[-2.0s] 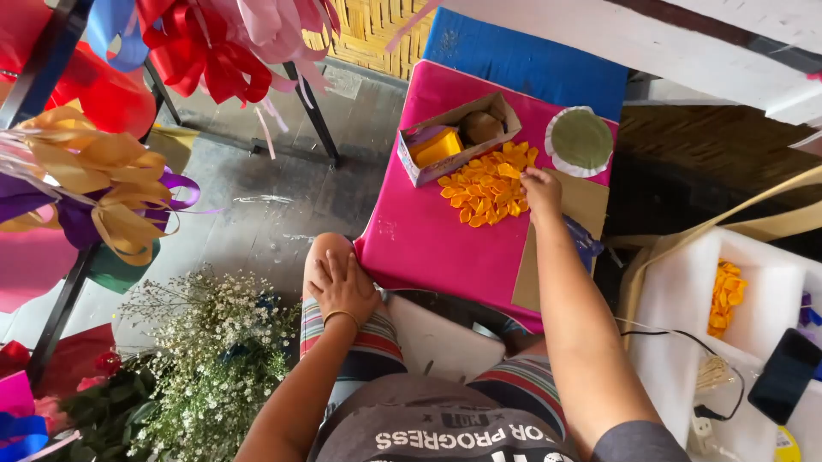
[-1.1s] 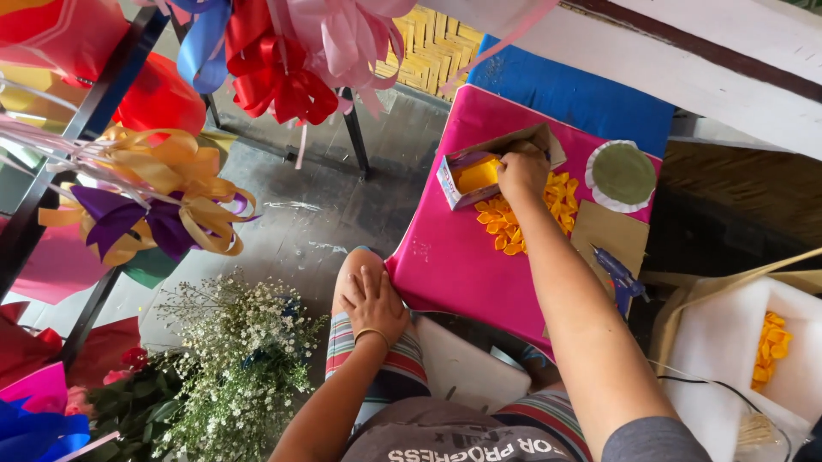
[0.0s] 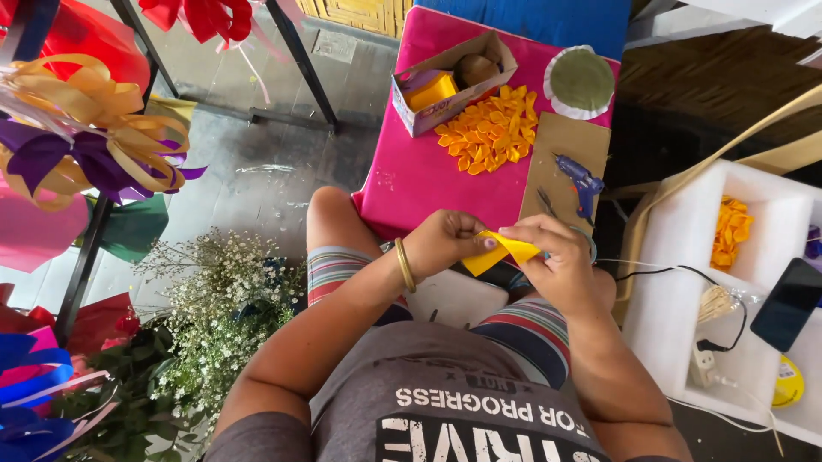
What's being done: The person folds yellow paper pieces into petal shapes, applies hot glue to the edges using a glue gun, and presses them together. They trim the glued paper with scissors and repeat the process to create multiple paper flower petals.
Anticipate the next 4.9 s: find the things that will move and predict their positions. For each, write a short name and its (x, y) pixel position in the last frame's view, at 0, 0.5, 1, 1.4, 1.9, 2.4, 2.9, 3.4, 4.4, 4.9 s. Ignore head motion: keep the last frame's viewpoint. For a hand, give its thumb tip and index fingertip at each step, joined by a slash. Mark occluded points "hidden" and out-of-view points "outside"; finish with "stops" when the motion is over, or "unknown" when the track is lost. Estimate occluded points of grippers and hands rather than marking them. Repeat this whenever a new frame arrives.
yellow paper piece (folded petal): (500, 252) (501, 263) (511, 258) (511, 259) (511, 260) (513, 260) (508, 265) (510, 265) (498, 313) (519, 252)
left hand: (497, 244)/(499, 240) (508, 243)/(507, 249) (504, 243)/(509, 239) (503, 246)/(506, 251) (502, 248)/(507, 251) (499, 246)/(508, 245) (508, 243)/(516, 245) (501, 246)/(511, 249) (485, 297)/(472, 301) (507, 260)/(504, 272)
right hand: (511, 249)/(496, 236) (531, 252)/(507, 250) (528, 268)/(519, 230) (522, 253)/(519, 247) (519, 252)/(519, 246) (516, 251)/(520, 242) (515, 258)/(508, 245) (520, 254)/(518, 248) (491, 297)/(494, 295) (518, 267)/(518, 267)

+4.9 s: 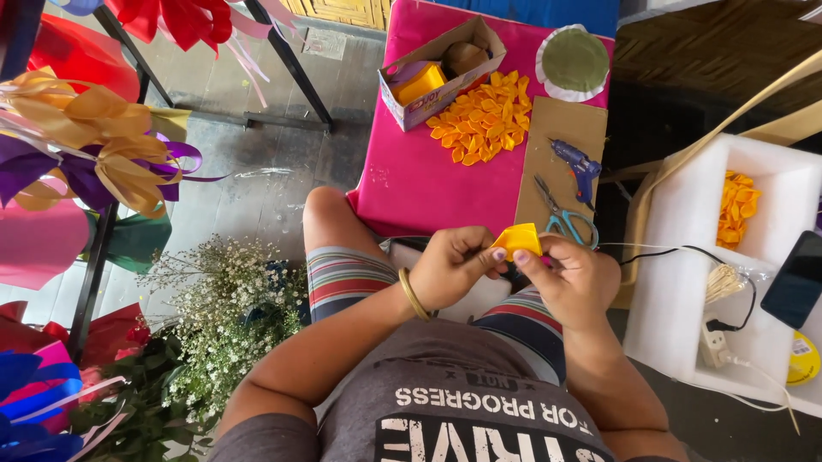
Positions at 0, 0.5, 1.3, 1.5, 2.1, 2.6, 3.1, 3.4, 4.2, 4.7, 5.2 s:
yellow paper piece (folded petal): (518, 241) (515, 249) (502, 251) (505, 248) (511, 238) (511, 241) (508, 237) (506, 234) (497, 236) (494, 231) (502, 242)
blue hot glue gun: (578, 164) (578, 164) (577, 162) (575, 158) (602, 268) (593, 271) (591, 271) (593, 273) (613, 166) (569, 160) (571, 162)
left hand: (503, 251)/(501, 263) (508, 259)/(514, 234) (488, 250)/(493, 243) (490, 246)/(495, 242) (499, 239)/(504, 232) (498, 242)/(503, 236) (495, 240)/(499, 234) (493, 238)/(498, 235) (494, 238)/(483, 200) (492, 234)/(481, 194) (507, 243)/(497, 207)
right hand: (515, 257)/(516, 257) (505, 260)/(524, 278) (563, 180)/(593, 176) (561, 171)/(578, 177) (578, 284)/(588, 265) (570, 282)/(587, 267) (573, 281)/(587, 272) (575, 283)/(591, 278) (602, 182)/(602, 177) (557, 169)/(574, 169) (509, 241)/(513, 232)

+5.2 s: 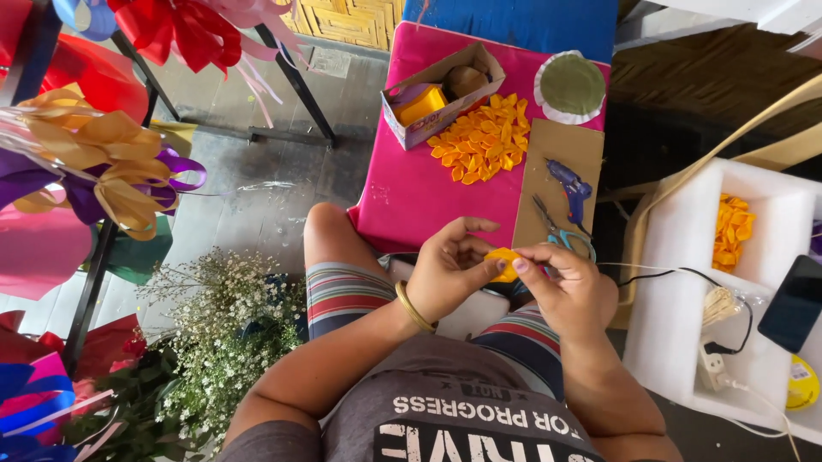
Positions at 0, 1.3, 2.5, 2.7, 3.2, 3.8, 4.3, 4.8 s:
yellow paper piece (folded petal): (502, 264) (503, 270) (481, 241) (486, 238) (488, 240) (487, 240) (478, 238) (481, 248)
blue hot glue gun: (570, 187) (570, 187) (644, 181) (616, 260) (582, 290) (575, 291) (601, 187) (572, 194)
left hand: (507, 266)/(498, 230) (490, 267)/(490, 213) (482, 240)/(484, 239) (485, 236)/(489, 239) (486, 239)/(489, 236) (485, 237)/(488, 235) (479, 239)/(480, 233) (480, 251)/(481, 245)
right hand: (509, 263)/(513, 255) (518, 270)/(523, 264) (624, 196)/(626, 187) (607, 278)/(612, 267) (570, 296)/(584, 285) (568, 297)/(584, 288) (596, 201)/(605, 201) (595, 192)/(614, 178)

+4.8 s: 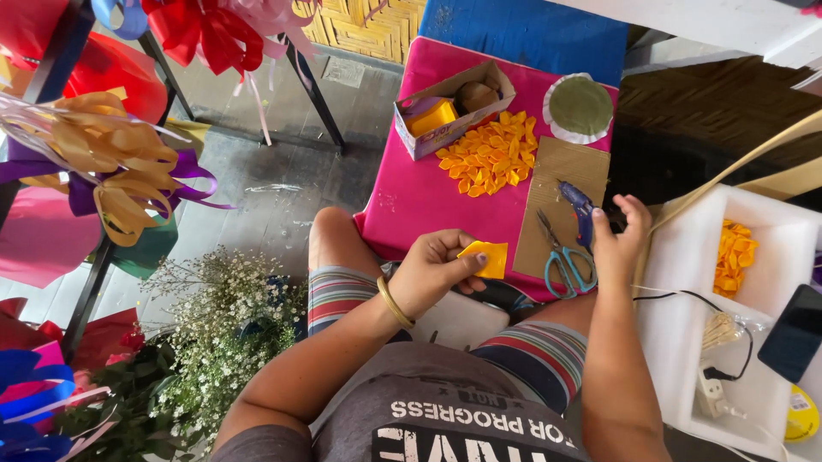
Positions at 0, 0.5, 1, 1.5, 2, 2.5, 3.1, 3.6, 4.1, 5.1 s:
yellow paper piece (folded petal): (485, 258) (501, 275) (504, 285) (505, 288) (504, 288) (505, 284) (487, 263) stops
blue hot glue gun: (579, 207) (579, 207) (579, 207) (579, 207) (579, 207) (579, 207) (579, 207) (622, 193) (572, 316) (571, 315)
left hand: (484, 261)/(485, 256) (501, 277)/(503, 274) (502, 288)/(505, 284) (505, 297)/(508, 290) (502, 292)/(505, 282) (506, 291)/(507, 279) (495, 266)/(488, 252) (486, 265)/(481, 252) (487, 259)/(484, 256) (491, 263)/(491, 260)
right hand: (599, 210)/(619, 196) (519, 303)/(521, 301) (518, 311)/(517, 306) (523, 295)/(531, 291) (524, 303)/(532, 266) (517, 294)/(529, 299) (583, 224)/(627, 217) (612, 208)/(608, 202) (571, 335)/(571, 313) (566, 329)/(578, 322)

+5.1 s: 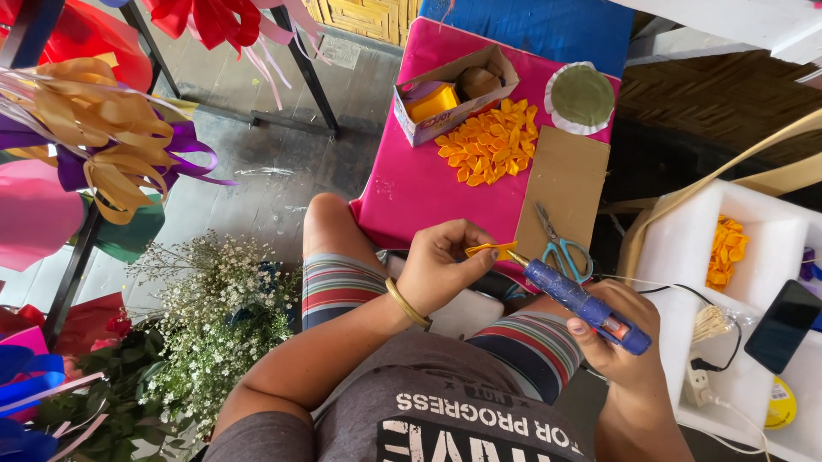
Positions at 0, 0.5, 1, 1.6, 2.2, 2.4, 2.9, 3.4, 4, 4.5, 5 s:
yellow paper piece (folded petal): (492, 249) (487, 245) (489, 249) (506, 264) (505, 265) (505, 264) (513, 267) (512, 273) (510, 277) (504, 278) (508, 285)
blue hot glue gun: (584, 305) (600, 303) (593, 189) (582, 204) stops
left hand: (497, 251)/(496, 249) (489, 246)/(487, 244) (495, 253)/(493, 237) (509, 266)/(509, 254) (512, 270)/(515, 258) (511, 268)/(512, 258) (500, 261)/(505, 254) (494, 273)/(499, 279) (508, 286)/(504, 293) (513, 280)/(510, 281) (506, 276)/(508, 284)
right hand: (569, 320)/(580, 313) (587, 316)/(589, 303) (582, 198)/(590, 202) (522, 287)/(533, 239) (515, 280)/(519, 274) (516, 283)/(519, 270) (525, 267)/(524, 285) (529, 277)/(527, 290) (524, 280)/(525, 295) (506, 283)/(512, 296) (511, 284)/(514, 299)

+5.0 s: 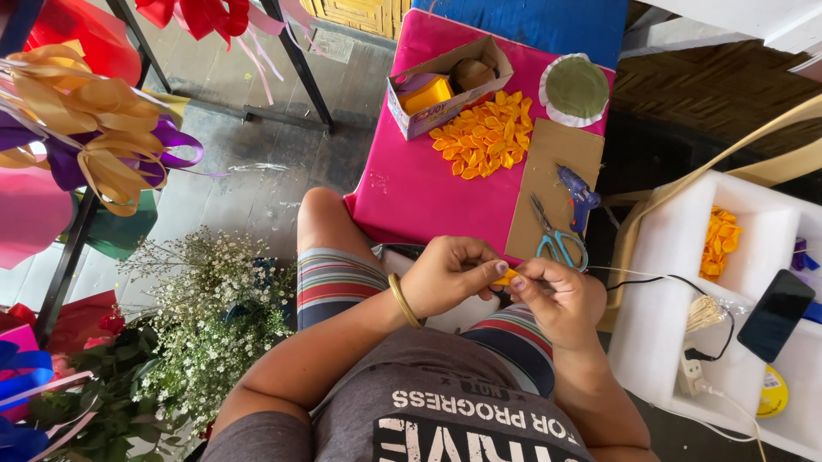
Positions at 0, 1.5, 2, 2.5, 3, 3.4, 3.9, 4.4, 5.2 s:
yellow paper piece (folded petal): (506, 276) (491, 258) (484, 252) (483, 257) (485, 260) (486, 259) (478, 244) (477, 253) (488, 240)
teal-handled scissors: (550, 232) (553, 234) (520, 271) (511, 297) (512, 295) (516, 293) (522, 286) (557, 239) (556, 236)
left hand: (503, 267)/(506, 275) (500, 263)/(504, 267) (495, 255)/(498, 258) (497, 258)/(491, 267) (499, 261)/(492, 271) (497, 259)/(500, 263) (489, 245)/(495, 247) (476, 266)/(485, 215) (444, 232)/(419, 185)
right hand: (508, 275)/(512, 290) (552, 257)/(571, 248) (519, 313)/(512, 271) (516, 341)/(494, 280) (517, 340)/(499, 298) (512, 347)/(506, 298) (505, 327)/(518, 292) (559, 255)/(572, 239) (498, 242)/(498, 238)

